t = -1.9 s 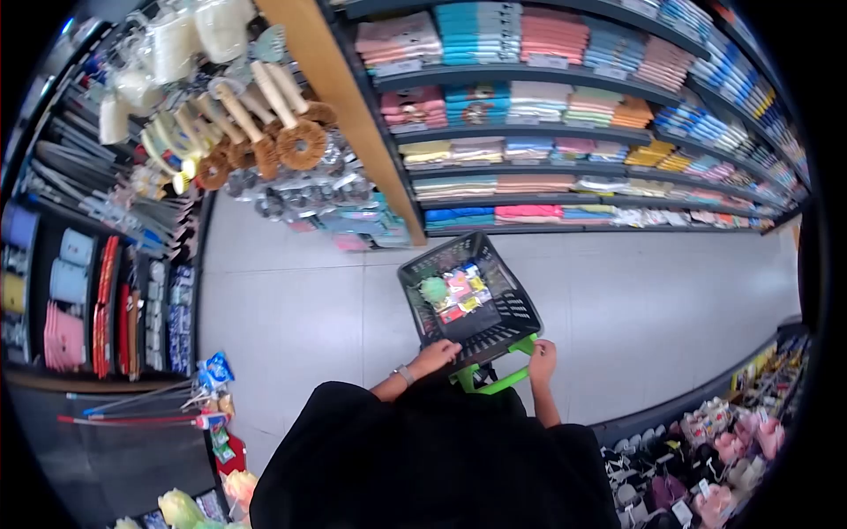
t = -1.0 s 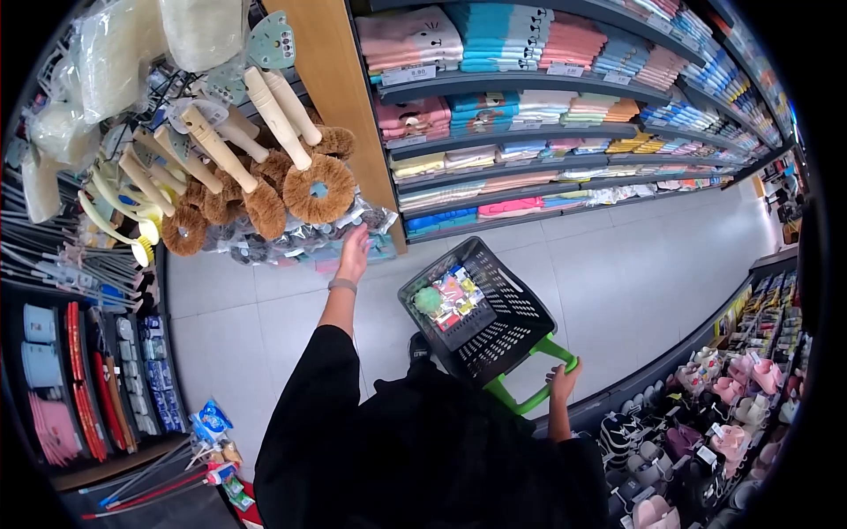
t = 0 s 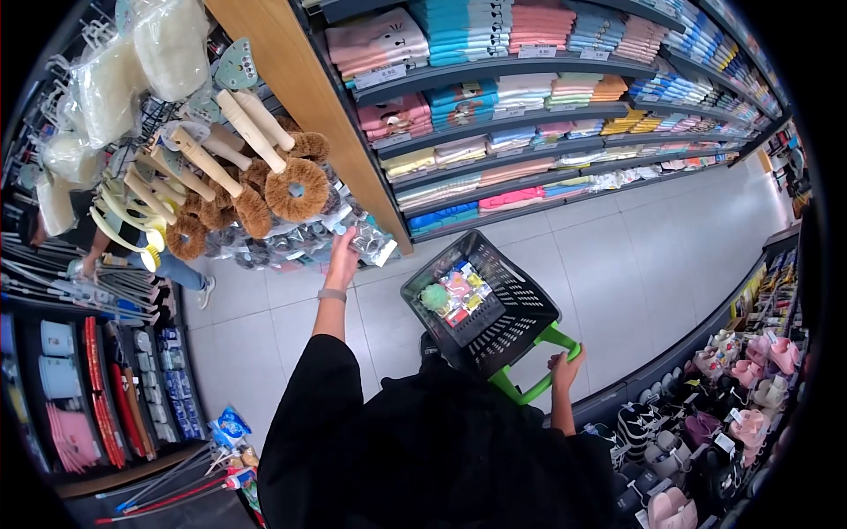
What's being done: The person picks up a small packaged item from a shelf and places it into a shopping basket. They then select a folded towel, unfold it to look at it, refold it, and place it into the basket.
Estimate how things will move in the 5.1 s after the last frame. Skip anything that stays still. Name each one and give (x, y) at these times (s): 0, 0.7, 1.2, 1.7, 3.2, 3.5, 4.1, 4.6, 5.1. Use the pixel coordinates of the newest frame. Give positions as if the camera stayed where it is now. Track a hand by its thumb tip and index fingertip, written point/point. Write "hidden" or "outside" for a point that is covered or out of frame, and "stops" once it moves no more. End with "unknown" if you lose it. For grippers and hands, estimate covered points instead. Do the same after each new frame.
black shopping basket with green handle: (479, 304) (482, 308) (518, 312) (518, 312) (507, 310) (502, 292) (501, 286) (493, 293) (496, 304)
pack of steel scourers: (369, 242) (389, 281) (475, 303) (483, 306) (457, 317) (449, 307) (546, 273) stops
left hand: (353, 228)/(353, 224) (383, 274)/(385, 267) (489, 317)/(489, 296) (488, 339)/(492, 325) (459, 322)/(460, 321) (453, 300)/(454, 301) (436, 313)/(434, 318) (439, 351)/(438, 357) (512, 385)/(511, 388)
right hand: (564, 353)/(580, 343) (567, 355)/(581, 343) (489, 333)/(501, 300) (499, 337)/(515, 310) (569, 352)/(571, 344) (565, 366)/(571, 354) (562, 364)/(566, 355) (573, 357)/(582, 346) (572, 349)/(573, 342)

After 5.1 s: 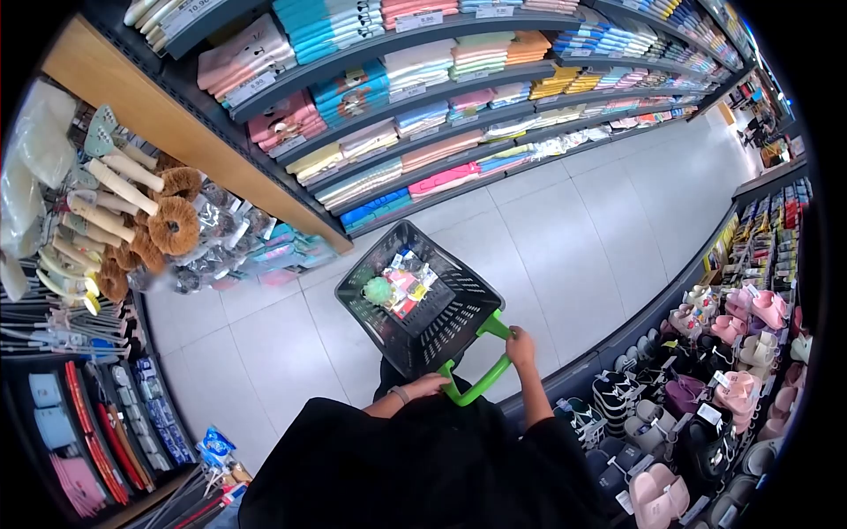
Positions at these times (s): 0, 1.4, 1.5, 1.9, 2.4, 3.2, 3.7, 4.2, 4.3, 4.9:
black shopping basket with green handle: (420, 296) (466, 258) (469, 255) (477, 249) (500, 242) (498, 230) (496, 222) (485, 226) (485, 226) (495, 220)
pack of steel scourers: (405, 262) (405, 262) (405, 262) (405, 262) (405, 262) (405, 262) (405, 262) (498, 247) (499, 247) (496, 261)
left hand: (450, 379)/(452, 381) (415, 296)/(415, 287) (418, 288)/(416, 278) (420, 274)/(418, 269) (422, 272)/(424, 269) (424, 273)/(426, 267) (429, 267)/(427, 262) (426, 259)/(418, 265) (424, 259)/(417, 266) (423, 261)/(422, 261)
right hand: (510, 335)/(511, 328) (469, 334)/(464, 332) (471, 330)/(462, 327) (445, 323)/(454, 316) (450, 317)/(456, 316) (479, 287)/(479, 289) (492, 258)/(491, 258) (489, 253)/(489, 253) (492, 252)/(493, 251) (481, 267)/(481, 267)

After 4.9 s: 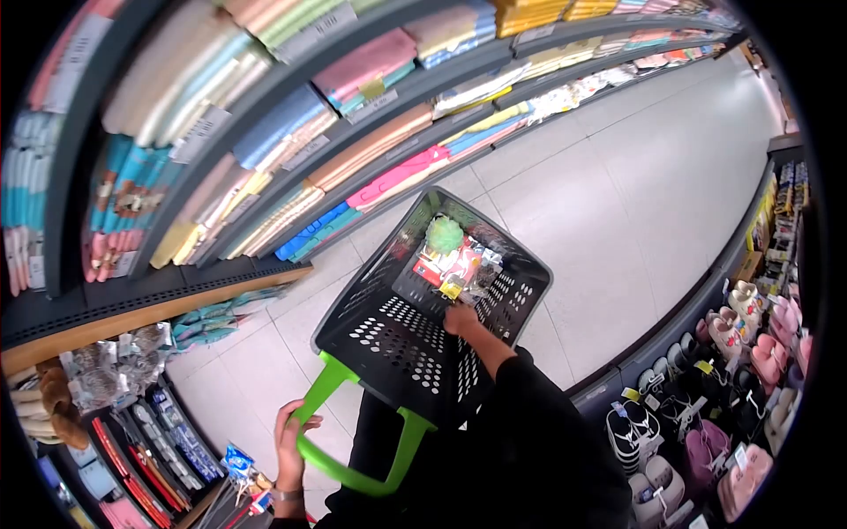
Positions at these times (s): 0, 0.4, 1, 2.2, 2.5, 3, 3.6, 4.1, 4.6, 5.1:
black shopping basket with green handle: (430, 307) (413, 364) (444, 403) (547, 314) (543, 280) (565, 235) (619, 220) (654, 203) (666, 192) (667, 161)
left hand: (294, 417)/(302, 404) (307, 422)/(307, 399) (320, 414)/(332, 387) (416, 328)/(432, 321) (430, 310)/(448, 304) (459, 246)/(475, 242) (504, 220)/(516, 217) (557, 231)/(530, 209) (571, 215)/(548, 195) (574, 181)/(557, 163)
right hand: (447, 320)/(450, 315) (366, 459)/(365, 452) (333, 471)/(357, 456) (439, 440)/(468, 430) (444, 416)/(470, 408) (472, 355)/(498, 357) (530, 326)/(550, 327) (588, 317)/(599, 306) (614, 300)/(620, 289) (622, 259)/(627, 256)

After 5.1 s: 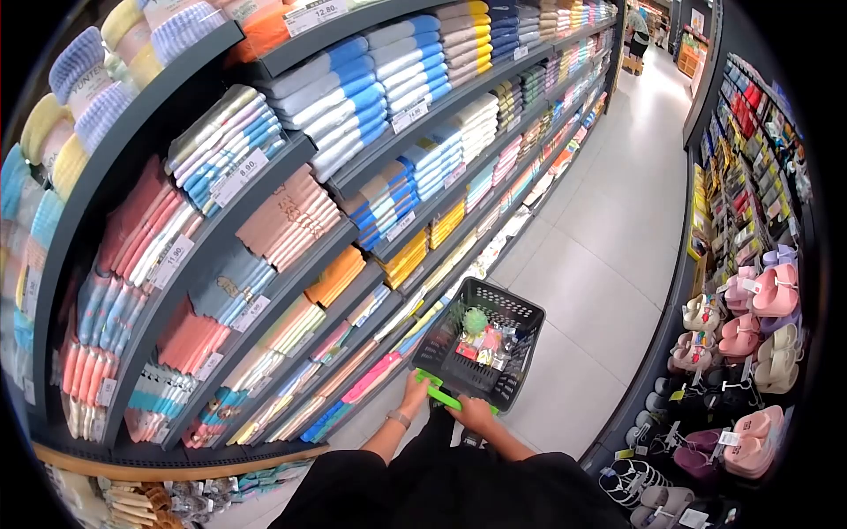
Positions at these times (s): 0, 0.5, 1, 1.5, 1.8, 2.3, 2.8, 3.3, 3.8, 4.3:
black shopping basket with green handle: (479, 343) (475, 332) (482, 332) (497, 322) (509, 303) (518, 292) (519, 290) (517, 286) (525, 279) (525, 279)
blue and beige checked towel: (375, 200) (375, 200) (375, 200) (375, 200) (375, 200) (375, 200) (375, 200) (381, 194) (399, 188) (522, 277)
left hand: (427, 379)/(422, 370) (427, 366)/(421, 356) (428, 371)/(431, 358) (439, 335)/(443, 327) (461, 323)/(463, 317) (472, 307)/(474, 302) (466, 308)/(465, 301) (387, 198)/(376, 193) (398, 200)/(396, 178) (513, 294)/(525, 269)
right hand: (446, 409)/(459, 404) (440, 394)/(452, 392) (449, 405)/(456, 402) (451, 371)/(460, 371) (484, 355)/(491, 356) (498, 341)/(502, 339) (501, 335)/(505, 335) (500, 338)/(502, 335) (511, 283)/(503, 287) (519, 267)/(505, 266)

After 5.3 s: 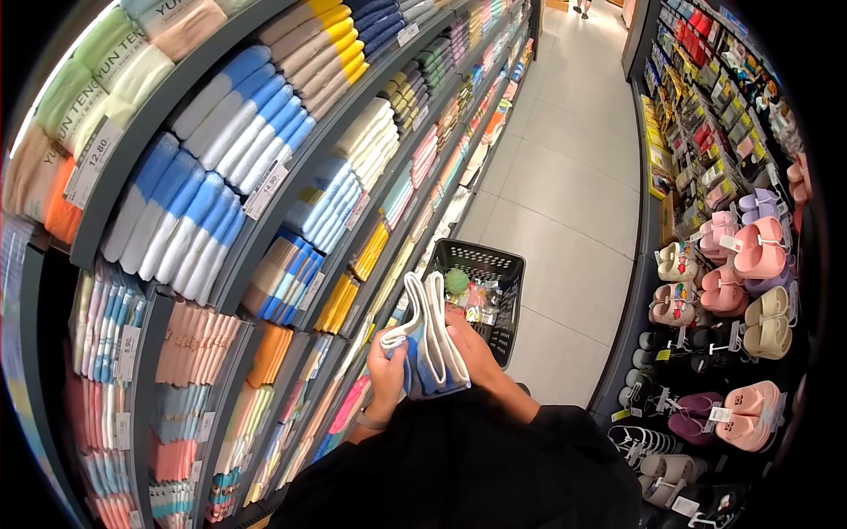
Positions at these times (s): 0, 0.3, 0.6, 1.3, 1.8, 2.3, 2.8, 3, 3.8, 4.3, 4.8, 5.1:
blue and beige checked towel: (427, 340) (429, 341) (424, 343) (386, 336) (376, 357) (441, 359) (450, 427) (443, 442) (415, 462) (418, 447) (426, 427) (426, 457)
left hand: (405, 341)/(400, 329) (399, 340)/(397, 326) (410, 347)/(413, 322) (311, 335)/(320, 321) (315, 355)/(323, 348) (451, 407)/(436, 378) (379, 446)/(375, 435) (359, 464)/(352, 457) (331, 457)/(321, 446) (461, 489)/(436, 469) (442, 477)/(438, 457) (391, 465)/(389, 454)
right hand: (448, 331)/(443, 314) (453, 329)/(438, 343) (425, 353)/(427, 322) (457, 313)/(443, 312) (421, 333)/(410, 332) (456, 356)/(443, 359) (505, 384)/(497, 386) (504, 396)/(499, 398) (430, 447)/(425, 454) (421, 461)/(422, 459) (420, 453)/(420, 449) (409, 479)/(394, 470)

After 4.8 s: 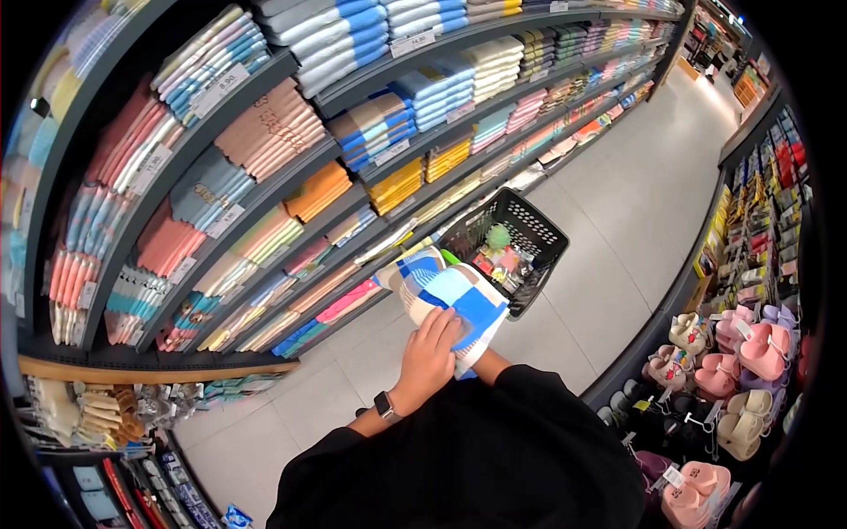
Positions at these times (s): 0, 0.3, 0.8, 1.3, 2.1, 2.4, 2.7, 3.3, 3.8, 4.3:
blue and beige checked towel: (447, 302) (434, 332) (425, 326) (433, 327) (418, 311) (418, 311) (425, 318) (447, 309) (410, 304) (403, 332)
left hand: (445, 352)/(456, 322) (396, 324)/(402, 310) (396, 314)/(398, 300) (405, 326)/(404, 323) (281, 327)/(275, 317) (267, 340)/(263, 331) (276, 339)/(280, 338) (426, 349)/(415, 312) (387, 307)/(397, 301) (376, 312)/(385, 304)
right hand: (425, 331)/(425, 330) (410, 341)/(400, 327) (415, 343)/(412, 321) (414, 371)/(407, 348) (538, 254)/(534, 244) (567, 241)/(560, 238) (567, 239)/(556, 238) (439, 265)/(430, 272) (441, 281)/(420, 289) (422, 322)/(409, 333)

